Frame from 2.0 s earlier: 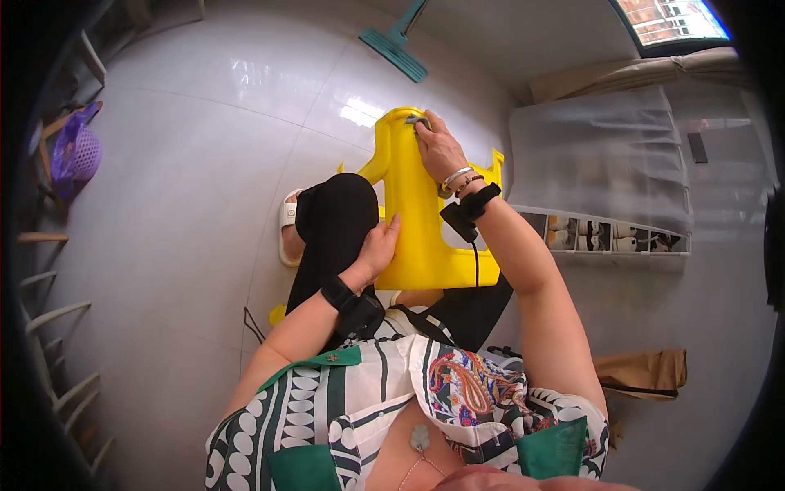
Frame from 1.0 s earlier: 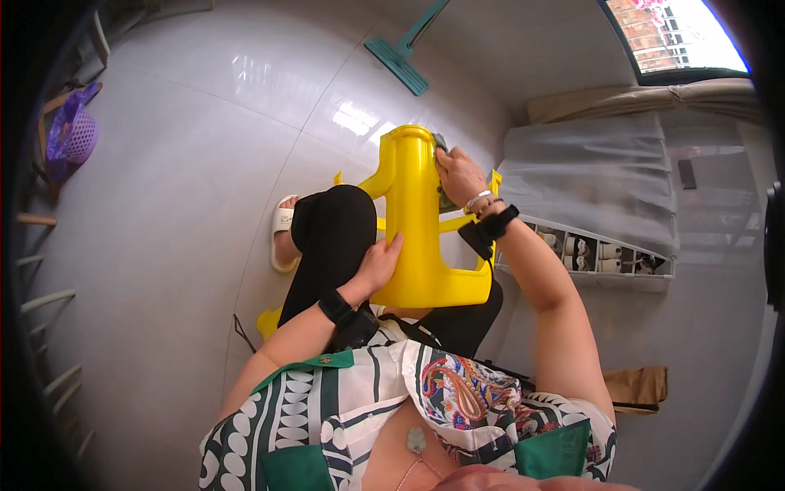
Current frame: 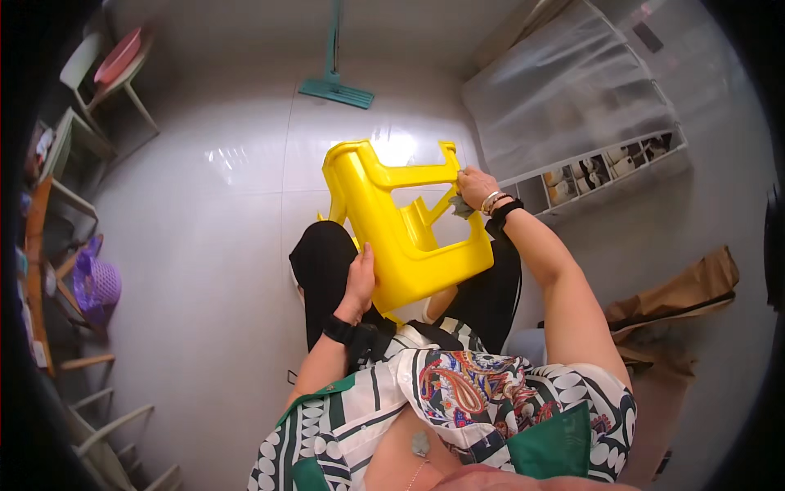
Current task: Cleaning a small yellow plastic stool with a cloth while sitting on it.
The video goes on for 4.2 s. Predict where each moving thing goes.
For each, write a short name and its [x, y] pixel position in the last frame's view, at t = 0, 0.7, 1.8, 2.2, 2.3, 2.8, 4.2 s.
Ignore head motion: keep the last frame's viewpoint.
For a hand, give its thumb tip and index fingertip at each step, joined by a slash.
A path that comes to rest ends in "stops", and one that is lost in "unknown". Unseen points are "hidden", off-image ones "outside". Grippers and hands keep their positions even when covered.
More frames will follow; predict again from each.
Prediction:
grey-green cleaning cloth: [461, 203] [398, 167] [448, 205] [433, 209] [431, 210] [398, 216] [407, 179]
right hand: [457, 182]/[454, 177] [403, 183]/[399, 178] [456, 179]/[454, 183] [442, 181]/[446, 185] [438, 179]/[440, 185] [387, 186]/[389, 188] [408, 190]/[404, 170]

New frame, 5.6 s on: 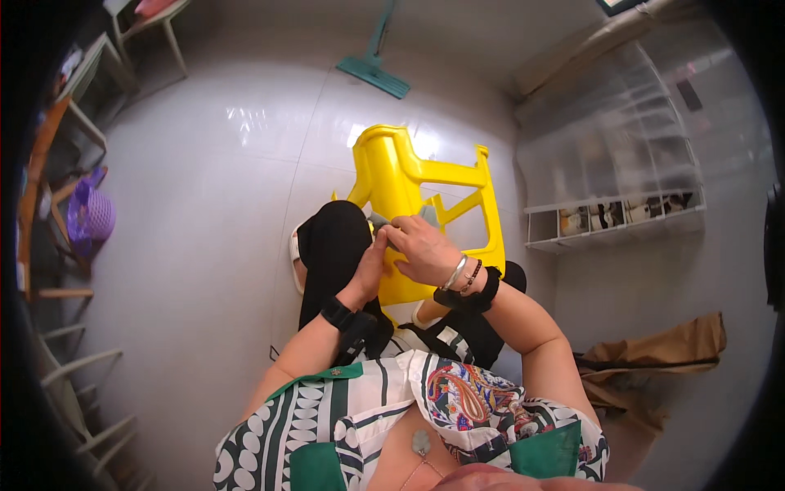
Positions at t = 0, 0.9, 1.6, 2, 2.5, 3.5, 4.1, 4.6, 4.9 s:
grey-green cleaning cloth: [385, 221] hidden hidden hidden [378, 186] hidden hidden [373, 184] [375, 183]

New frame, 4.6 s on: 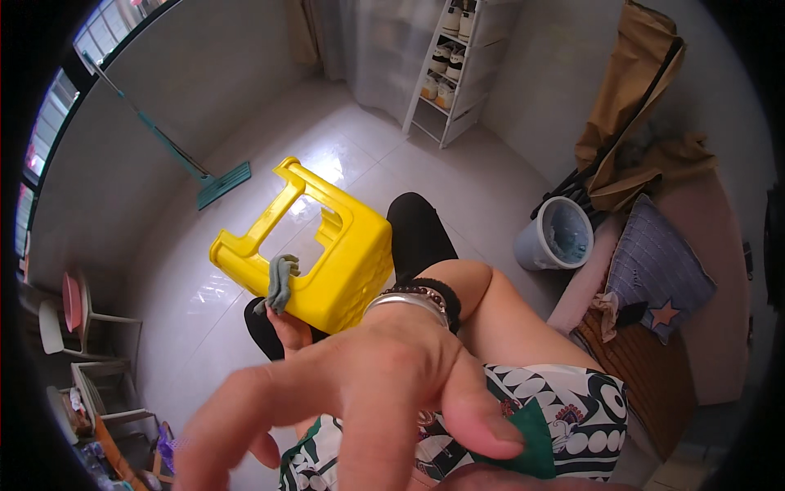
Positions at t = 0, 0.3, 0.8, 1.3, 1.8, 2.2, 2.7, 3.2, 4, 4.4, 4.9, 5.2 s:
yellow plastic stool: [314, 249] [314, 249] [313, 249] [304, 262] [300, 275] [296, 276] [301, 273] [301, 271] [294, 278] [297, 274] [293, 276] [303, 278]
grey-green cleaning cloth: [280, 281] [281, 279] [280, 281] [275, 296] [264, 285] [249, 258] [257, 244] [309, 197] [278, 233] [246, 253] [244, 277] [260, 286]
left hand: [265, 309]/[274, 291] [265, 308]/[274, 291] [266, 311]/[274, 292] [274, 302]/[285, 282] [285, 302]/[305, 286] [292, 302]/[313, 290] [291, 301]/[310, 289] [291, 304]/[310, 291] [286, 310]/[303, 296] [291, 302]/[310, 291] [294, 291]/[312, 283] [292, 298]/[319, 285]
right hand: [573, 409]/outside [548, 406]/outside [523, 436]/outside [277, 305]/[256, 286] [277, 276]/[267, 278] [272, 254]/[254, 257] [273, 250]/[252, 245] [311, 196]/[308, 190] [276, 235]/[275, 226] [260, 261]/[248, 260] [264, 283]/[258, 286] [277, 287]/[272, 285]

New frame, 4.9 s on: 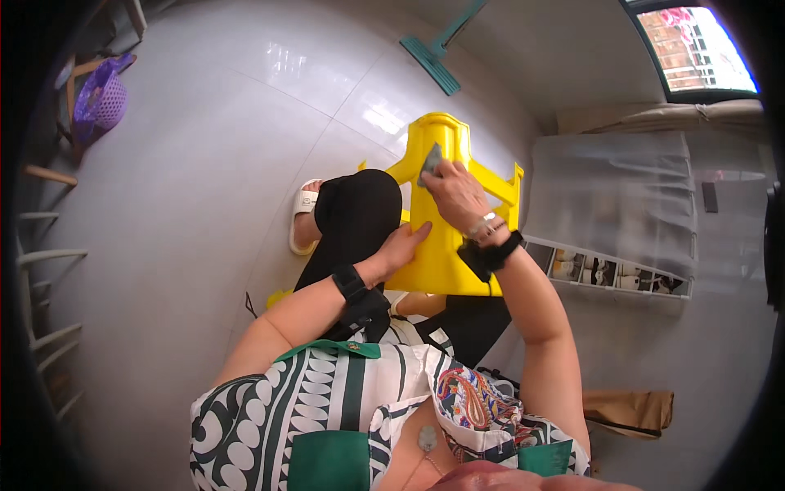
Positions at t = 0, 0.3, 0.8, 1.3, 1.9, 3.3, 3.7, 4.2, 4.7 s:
grey-green cleaning cloth: [432, 164] [412, 176] [415, 239] [420, 230] [416, 227] [416, 227] [397, 220] [414, 133] [417, 134]
left hand: [427, 222]/[430, 234] [415, 219]/[430, 240] [406, 211]/[420, 222] [401, 210]/[414, 223] [399, 210]/[412, 217] [394, 212]/[409, 218] [399, 217]/[415, 229] [421, 227]/[421, 240] [424, 231]/[423, 240]
right hand: [432, 191]/[424, 182] [421, 199]/[416, 189] [410, 255]/[413, 226] outside outside/[657, 484] [542, 365]/[536, 339] [405, 255]/[408, 224] [419, 155]/[424, 131] [433, 143]/[428, 135]

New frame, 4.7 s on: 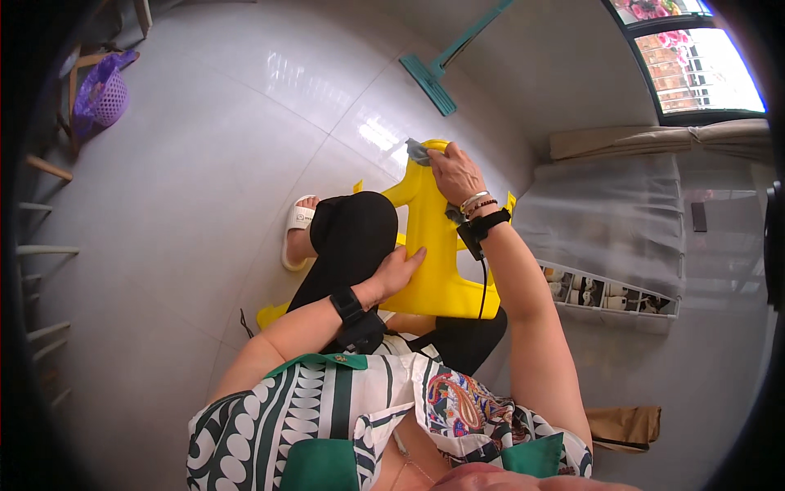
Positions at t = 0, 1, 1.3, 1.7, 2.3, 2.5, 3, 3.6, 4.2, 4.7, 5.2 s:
grey-green cleaning cloth: [420, 153] [441, 180] [473, 212] [447, 150] [409, 155] [410, 155] [405, 215] [412, 162] [404, 169] [413, 154] [428, 151]
right hand: [435, 163]/[430, 155] [446, 187]/[448, 184] [470, 186]/[471, 187] [450, 157]/[454, 154] [417, 162]/[412, 149] [422, 162]/[417, 150] [424, 226]/[415, 215] [429, 164]/[429, 162] [420, 184]/[416, 181] [426, 162]/[423, 159] [441, 153]/[433, 143]

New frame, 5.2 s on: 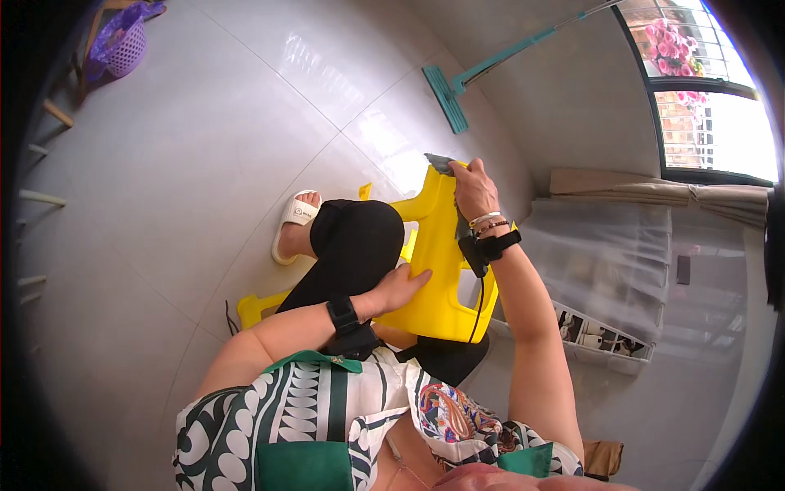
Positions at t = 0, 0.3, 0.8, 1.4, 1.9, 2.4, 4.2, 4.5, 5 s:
grey-green cleaning cloth: [445, 172] [474, 187] [461, 178] [463, 194] [436, 169] [428, 181] [438, 201] [458, 208] [471, 265]
left hand: [428, 271]/[417, 273] [423, 270]/[418, 273] [422, 268]/[416, 271] [423, 269]/[416, 270] [426, 268]/[419, 270] [428, 269]/[424, 272] [426, 268]/[419, 274] [421, 272]/[413, 278] [396, 248]/[405, 253]
right hand: [458, 176]/[451, 164] [480, 194]/[477, 183] [461, 182]/[460, 179] [459, 204]/[460, 201] [447, 183]/[445, 175] [438, 196]/[438, 191] [436, 173]/[432, 166] [467, 175]/[467, 172] [485, 249]/[482, 244]

